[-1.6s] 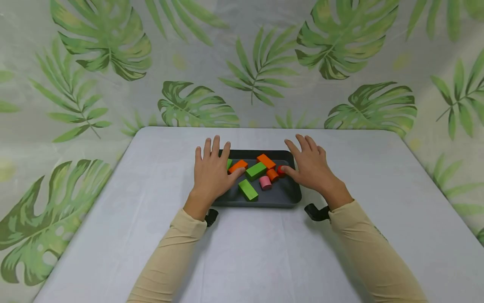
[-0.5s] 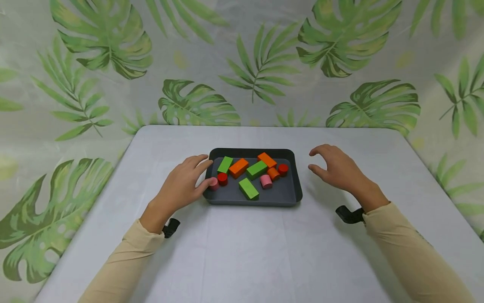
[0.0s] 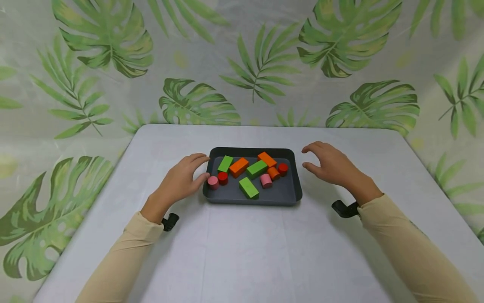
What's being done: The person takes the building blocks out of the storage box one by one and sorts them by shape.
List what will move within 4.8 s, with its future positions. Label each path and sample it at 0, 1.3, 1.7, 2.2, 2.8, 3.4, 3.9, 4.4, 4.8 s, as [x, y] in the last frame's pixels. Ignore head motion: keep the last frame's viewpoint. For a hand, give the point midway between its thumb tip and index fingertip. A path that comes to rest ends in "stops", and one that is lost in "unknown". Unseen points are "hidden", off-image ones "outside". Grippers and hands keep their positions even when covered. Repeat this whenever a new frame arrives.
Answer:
green rectangular block: [225, 164] [225, 164] [225, 164] [223, 162] [222, 163] [220, 160] [221, 161] [222, 157] [241, 146]
red cylinder block: [222, 178] [222, 178] [222, 178] [222, 178] [222, 178] [220, 174] [222, 176] [233, 180] [233, 180]
right hand: [306, 160] [240, 155] [233, 158] [225, 161] [223, 162] [223, 159] [223, 161] [224, 157] [242, 146]

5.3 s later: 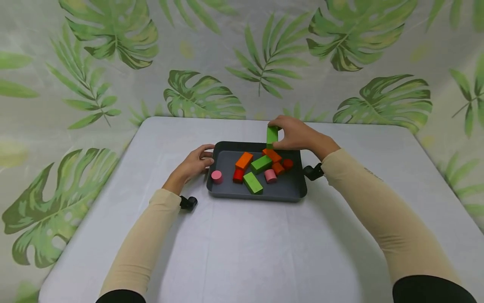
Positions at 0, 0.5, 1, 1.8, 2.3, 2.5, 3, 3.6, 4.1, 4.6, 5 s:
green rectangular block: [272, 136] [310, 139] [316, 143] [309, 149] stops
right hand: [274, 136] [313, 137] [317, 142] [310, 146] [310, 147] [310, 147] [299, 138] [273, 143] [250, 152] [245, 156] [244, 162]

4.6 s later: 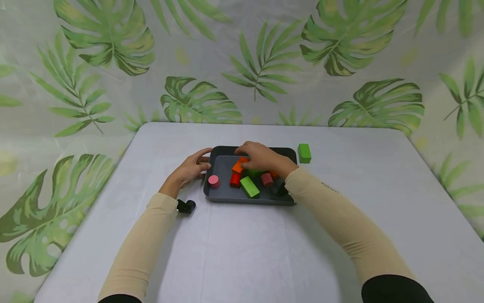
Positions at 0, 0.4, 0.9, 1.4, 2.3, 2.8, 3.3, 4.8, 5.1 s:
orange rectangular block: [240, 166] [239, 165] [239, 165] [240, 163] [275, 152] [307, 156] [331, 156] [317, 152] [314, 152]
right hand: [241, 160] [240, 166] [240, 168] [240, 163] [276, 152] [309, 155] [331, 156] [317, 150] [314, 152]

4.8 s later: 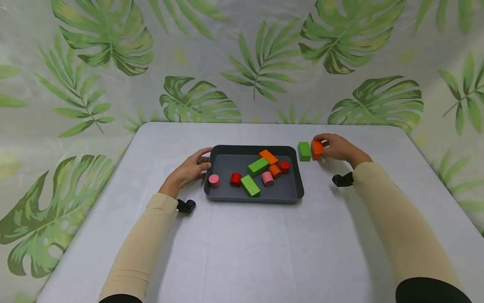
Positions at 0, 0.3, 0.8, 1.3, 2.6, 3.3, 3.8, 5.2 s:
green rectangular block: [250, 186] [250, 186] [250, 186] [250, 186] [250, 186] [250, 185] [250, 187] [257, 171]
right hand: [316, 148] [314, 150] [314, 151] [314, 150] [263, 166] [254, 181] [253, 185] [259, 169]

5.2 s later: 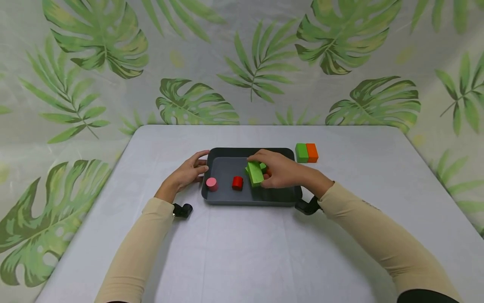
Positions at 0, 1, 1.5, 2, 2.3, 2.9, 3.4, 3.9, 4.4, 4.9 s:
green rectangular block: [255, 173] [306, 154] [332, 151] [329, 151] [326, 152] stops
right hand: [257, 171] [308, 154] [333, 151] [331, 150] [327, 150] [323, 151] [322, 151] [321, 146] [305, 140] [272, 157]

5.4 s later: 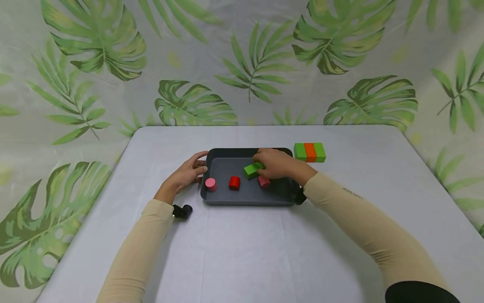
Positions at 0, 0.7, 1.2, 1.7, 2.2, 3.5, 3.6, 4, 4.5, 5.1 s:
green rectangular block: [253, 170] [251, 173] [249, 173] [249, 172] [256, 165] [334, 153] [334, 153] [333, 152] [329, 152] [326, 151]
right hand: [258, 167] [252, 175] [251, 172] [250, 171] [256, 164] [334, 153] [334, 153] [334, 151] [330, 151] [327, 151]

